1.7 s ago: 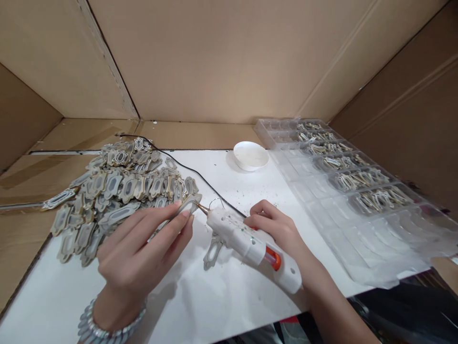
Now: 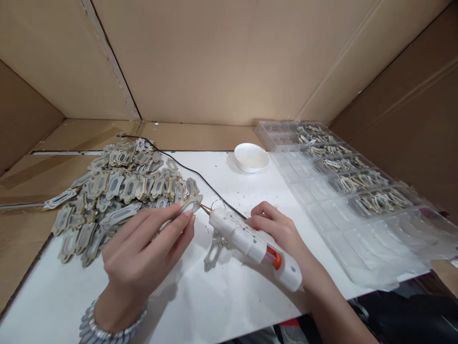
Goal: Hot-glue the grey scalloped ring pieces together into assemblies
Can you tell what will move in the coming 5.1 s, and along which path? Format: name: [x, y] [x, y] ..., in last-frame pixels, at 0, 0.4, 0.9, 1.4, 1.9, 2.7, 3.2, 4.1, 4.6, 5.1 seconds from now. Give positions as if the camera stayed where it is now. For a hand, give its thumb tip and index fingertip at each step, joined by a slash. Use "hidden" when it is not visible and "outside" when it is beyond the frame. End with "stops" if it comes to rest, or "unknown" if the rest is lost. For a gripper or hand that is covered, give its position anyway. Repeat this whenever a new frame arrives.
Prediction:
white hot glue gun: [249, 243] [246, 233] [298, 206] [280, 213] [292, 215] [283, 248] [262, 257] [258, 254] [258, 252] [257, 246]
grey scalloped ring piece: [184, 211] [187, 208] [231, 237] [233, 236] [240, 258] [157, 220] [170, 227] [172, 228] [173, 228] [177, 227]
left hand: [186, 216]/[188, 221] [188, 217]/[194, 224] [226, 242]/[214, 241] [233, 245]/[211, 235] [230, 235]/[248, 239] [171, 230]/[147, 205] [179, 232]/[165, 216] [182, 233]/[169, 217] [182, 231]/[173, 218] [184, 233]/[179, 221]
right hand: [250, 242]/[245, 239] [253, 239]/[248, 238] [253, 219]/[246, 216] [235, 244]/[230, 230] [254, 266]/[237, 249] [253, 241]/[258, 245] [246, 241]/[243, 252] [248, 245]/[244, 253] [250, 247]/[245, 253] [252, 247]/[254, 254]

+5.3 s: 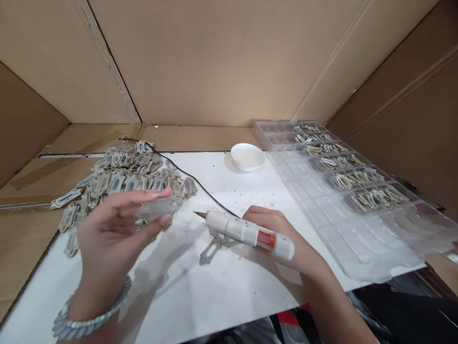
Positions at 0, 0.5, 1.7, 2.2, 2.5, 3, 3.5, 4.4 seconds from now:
white hot glue gun: [245, 232] [251, 219] [270, 215] [251, 245] [245, 249] [243, 248] stops
grey scalloped ring piece: [157, 207] [100, 181] hidden hidden hidden hidden hidden hidden
grey scalloped ring piece: [210, 251] [210, 251] [187, 210] [171, 206] stops
left hand: [170, 214]/[155, 198] [118, 179]/[99, 175] [189, 212]/[186, 205] [168, 216]/[173, 221] [170, 223]/[178, 224] stops
right hand: [249, 237]/[257, 243] [245, 227]/[256, 237] [253, 219]/[263, 225] [241, 234]/[236, 240] [237, 238]/[234, 242] [237, 236]/[235, 241] [240, 238]/[238, 242] [235, 243]/[238, 243]

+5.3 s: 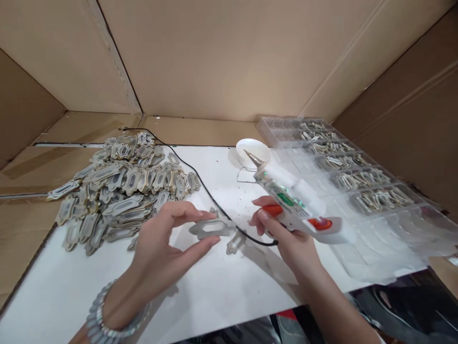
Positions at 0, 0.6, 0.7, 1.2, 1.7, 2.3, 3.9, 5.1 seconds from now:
white hot glue gun: [292, 201] [278, 205] [276, 202] [272, 208] [308, 198] [277, 234] [279, 229] [249, 244]
grey scalloped ring piece: [212, 227] [232, 238] [234, 248] [236, 267] [182, 205] [178, 212] [180, 207] [187, 204]
left hand: [210, 230]/[197, 216] [221, 228]/[210, 222] [215, 216]/[217, 234] [228, 254]/[250, 243] [187, 214]/[170, 188] [184, 219]/[157, 224] [179, 220]/[171, 207] [182, 212]/[189, 217]
right hand: [255, 210]/[251, 206] [243, 244]/[242, 225] [248, 253]/[245, 229] [254, 269]/[244, 236] [268, 215]/[266, 212] [251, 236]/[248, 234] [253, 227]/[251, 228] [247, 238]/[243, 241]

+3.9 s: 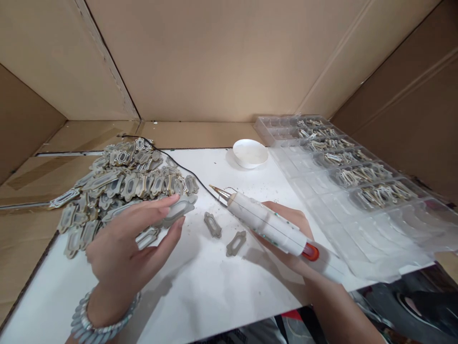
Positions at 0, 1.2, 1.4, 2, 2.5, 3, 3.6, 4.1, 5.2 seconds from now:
white hot glue gun: [276, 229] [248, 245] [247, 244] [246, 242] [245, 234] [270, 185] [277, 162] [281, 169] [272, 180]
grey scalloped ring piece: [176, 211] [183, 208] [183, 208] [183, 206] [184, 205] [115, 155] [114, 158] hidden hidden
grey scalloped ring piece: [213, 225] [213, 225] [213, 225] [213, 225] [213, 225] [213, 225] [213, 225] [213, 225] [195, 191]
left hand: [176, 224]/[167, 212] [179, 216]/[185, 221] [181, 216]/[185, 220] [178, 215]/[185, 220] [181, 218]/[187, 225] [123, 157]/[96, 143] [126, 162]/[113, 155] unknown
right hand: [250, 229]/[247, 229] [245, 239]/[241, 243] [246, 239]/[244, 244] [245, 242]/[243, 245] [245, 238]/[250, 243] [263, 190]/[260, 190] [270, 172]/[276, 178] [274, 178]/[277, 181] [267, 184]/[265, 184]

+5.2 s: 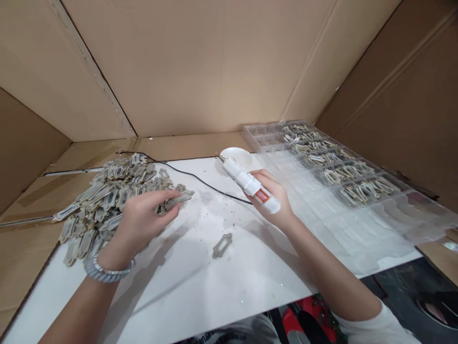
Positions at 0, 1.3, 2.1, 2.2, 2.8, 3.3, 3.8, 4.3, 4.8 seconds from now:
white hot glue gun: [249, 184] [222, 221] [224, 221] [223, 221] [252, 180] [245, 184] [245, 186] [268, 181] [223, 213]
grey scalloped ring piece: [180, 199] [174, 197] [174, 197] [174, 197] [190, 208] [215, 216] [219, 234] [170, 204] [168, 197]
left hand: [177, 202]/[180, 197] [171, 205]/[177, 205] [170, 207]/[178, 205] [170, 207]/[178, 205] [183, 215]/[168, 211] [216, 225]/[192, 218] [211, 225]/[226, 227] [177, 213]/[168, 189] [176, 201]/[164, 193]
right hand: [246, 188]/[244, 189] [228, 221]/[225, 220] [229, 222]/[228, 222] [229, 224]/[228, 222] [233, 191]/[232, 193] [217, 215]/[223, 202] [226, 229]/[226, 213] [242, 196]/[238, 197] [221, 220]/[230, 226]

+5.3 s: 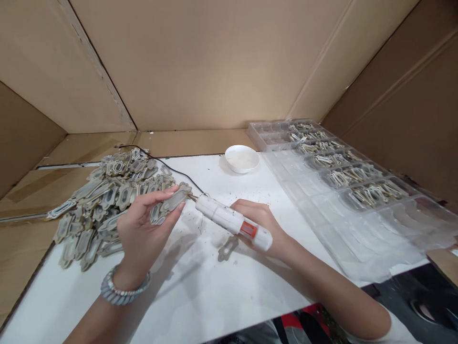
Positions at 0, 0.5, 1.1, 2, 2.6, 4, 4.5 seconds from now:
white hot glue gun: [230, 220] [230, 221] [232, 222] [249, 190] [256, 183] [233, 225] [232, 225]
grey scalloped ring piece: [175, 200] [176, 201] [177, 202] [107, 184] hidden hidden hidden
grey scalloped ring piece: [228, 248] [228, 248] [228, 248] [228, 248] [229, 246] [175, 205] [174, 207]
left hand: [182, 206]/[171, 196] [181, 211]/[173, 199] [181, 211]/[174, 201] [117, 181]/[109, 182] [226, 254]/[224, 229] [176, 206]/[178, 197] [175, 207]/[179, 199]
right hand: [234, 229]/[238, 234] [228, 228]/[237, 233] [234, 229]/[242, 233] [242, 200]/[263, 206] [247, 194]/[262, 201] [237, 229]/[236, 233] [237, 231]/[236, 234]

